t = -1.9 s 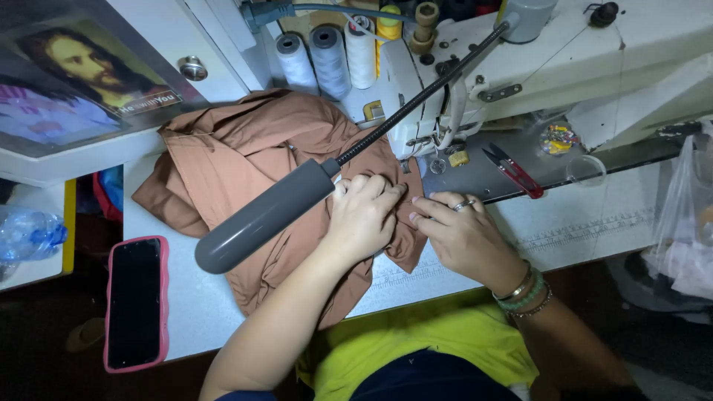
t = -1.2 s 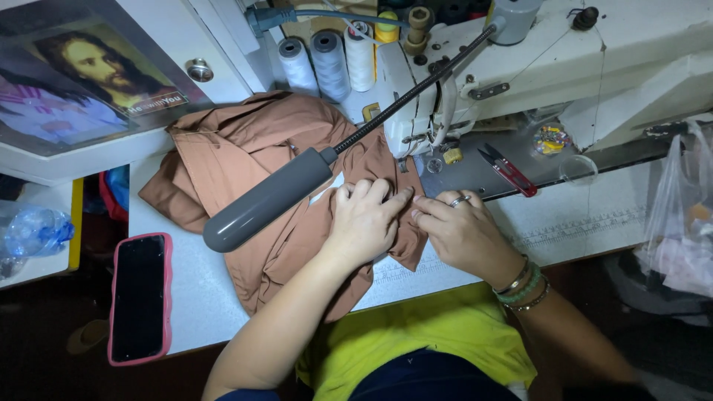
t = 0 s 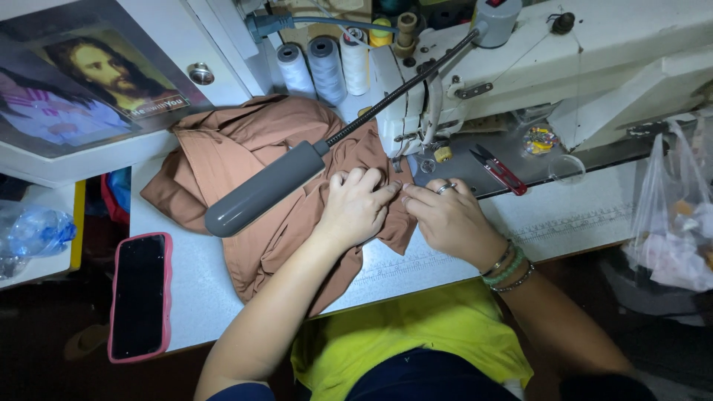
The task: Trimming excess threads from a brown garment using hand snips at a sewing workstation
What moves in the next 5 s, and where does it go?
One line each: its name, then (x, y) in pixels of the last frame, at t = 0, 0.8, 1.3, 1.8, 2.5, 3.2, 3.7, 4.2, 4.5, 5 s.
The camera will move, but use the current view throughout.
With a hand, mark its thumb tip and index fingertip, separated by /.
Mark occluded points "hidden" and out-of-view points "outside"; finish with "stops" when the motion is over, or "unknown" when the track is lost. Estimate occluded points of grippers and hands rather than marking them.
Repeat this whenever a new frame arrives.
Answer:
left hand: (384, 202)/(392, 190) (376, 190)/(376, 188) (382, 200)/(380, 195) (383, 204)/(386, 191) (382, 201)/(386, 188) (383, 197)/(385, 183) (381, 198)/(386, 185) (383, 199)/(385, 183) (384, 202)/(385, 182) (377, 199)/(379, 180)
right hand: (418, 210)/(412, 212) (418, 205)/(404, 194) (417, 205)/(401, 192) (417, 206)/(399, 194) (415, 205)/(400, 193) (418, 193)/(404, 192) (414, 186)/(403, 190) (407, 177)/(409, 178) (400, 186)/(405, 185) (470, 171)/(472, 170)

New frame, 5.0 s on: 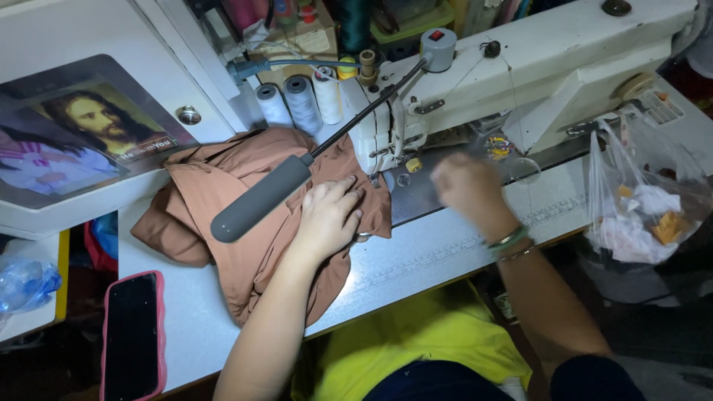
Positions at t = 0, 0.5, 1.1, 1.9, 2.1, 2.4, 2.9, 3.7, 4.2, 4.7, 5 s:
left hand: (358, 214)/(358, 197) (372, 265)/(368, 256) (365, 219)/(360, 215) (371, 248)/(361, 238) (380, 250)/(373, 248) (379, 223)/(367, 220) (370, 234)/(381, 218) stops
right hand: (438, 180)/(440, 180) (501, 148)/(506, 148) (391, 213)/(378, 193) (393, 218)/(389, 222) (397, 224)/(392, 225) (396, 229)/(394, 232) (401, 220)/(398, 229) (376, 189)/(375, 189) (383, 192)/(376, 192) (386, 187)/(379, 188) (388, 187)/(372, 191)

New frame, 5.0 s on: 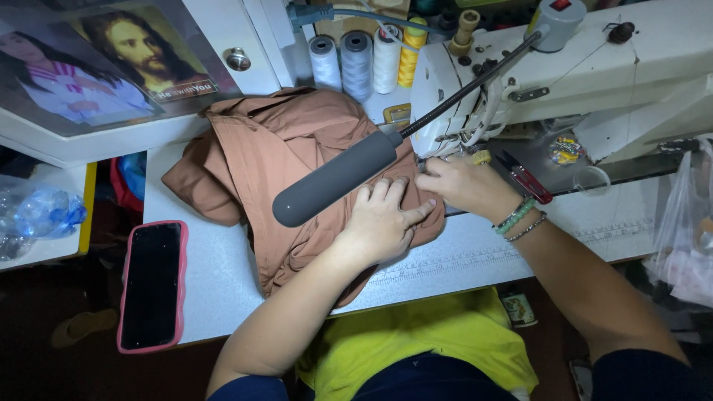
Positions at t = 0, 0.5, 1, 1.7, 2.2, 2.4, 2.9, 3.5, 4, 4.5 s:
red thread snips: (525, 177) (525, 177) (525, 177) (525, 177) (525, 177) (525, 177) (525, 177) (525, 177) (513, 167) (464, 180)
right hand: (438, 177)/(419, 178) (500, 194)/(491, 198) (433, 180)/(420, 176) (454, 185)/(450, 191) outside outside outside (701, 217)/(696, 197) (520, 172)/(519, 164) (454, 189)/(453, 177)

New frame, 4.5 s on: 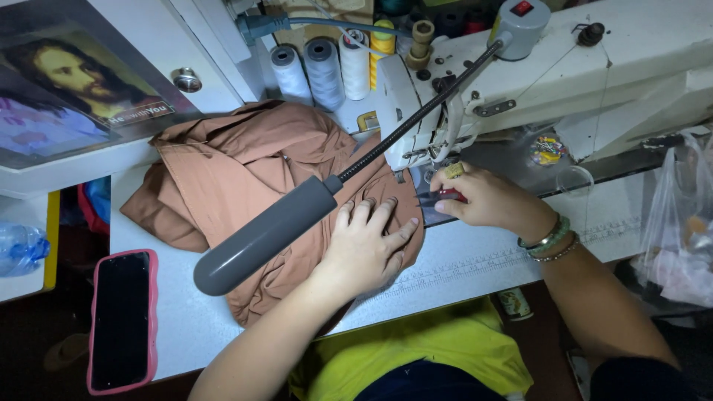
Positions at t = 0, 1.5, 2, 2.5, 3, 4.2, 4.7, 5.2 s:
red thread snips: (448, 194) (428, 188) (425, 186) stops
right hand: (437, 206)/(435, 191) (426, 190)/(427, 184) stops

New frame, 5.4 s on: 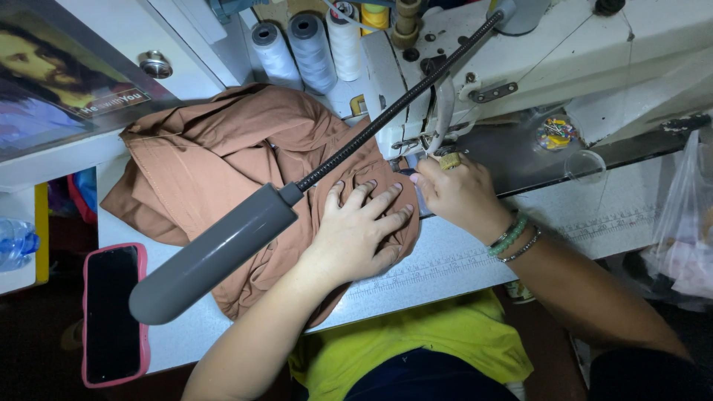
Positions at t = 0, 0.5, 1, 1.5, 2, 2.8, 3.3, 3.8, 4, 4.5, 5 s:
red thread snips: (416, 174) (435, 170) (476, 163) (518, 155) stops
left hand: (394, 248)/(405, 216) (395, 243)/(404, 210) (394, 247)/(402, 212) (404, 243)/(403, 209) (403, 242)/(406, 207) (402, 236)/(405, 200) (396, 230)/(400, 195) (407, 259)/(399, 217) (411, 264)/(402, 216) (412, 260)/(409, 206) (413, 258)/(409, 203)
right hand: (418, 176)/(423, 175) (437, 171)/(451, 166) (480, 176)/(476, 149) (417, 228)/(414, 226) (419, 223)/(417, 226) (419, 218)/(418, 223) (418, 214)/(418, 219) (421, 220)/(407, 214) (432, 220)/(422, 213) (637, 152)/(666, 121) (637, 151)/(665, 123)

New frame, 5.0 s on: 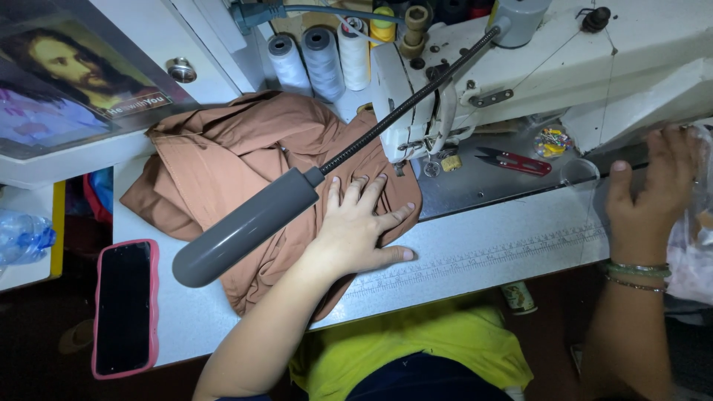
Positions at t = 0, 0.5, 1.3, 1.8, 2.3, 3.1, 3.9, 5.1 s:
left hand: (416, 256)/(412, 206) (415, 253)/(412, 203) (413, 249)/(409, 199) (412, 245)/(409, 193) (412, 241)/(408, 190) (413, 244)/(409, 191) (414, 247)/(410, 194) (407, 232)/(402, 187)
right hand: (625, 159)/(650, 134) (625, 161)/(650, 135) (625, 163)/(649, 138) (627, 163)/(650, 139) (632, 162)/(648, 140) (644, 163)/(645, 155) (645, 162)/(648, 153) (641, 171)/(666, 149)

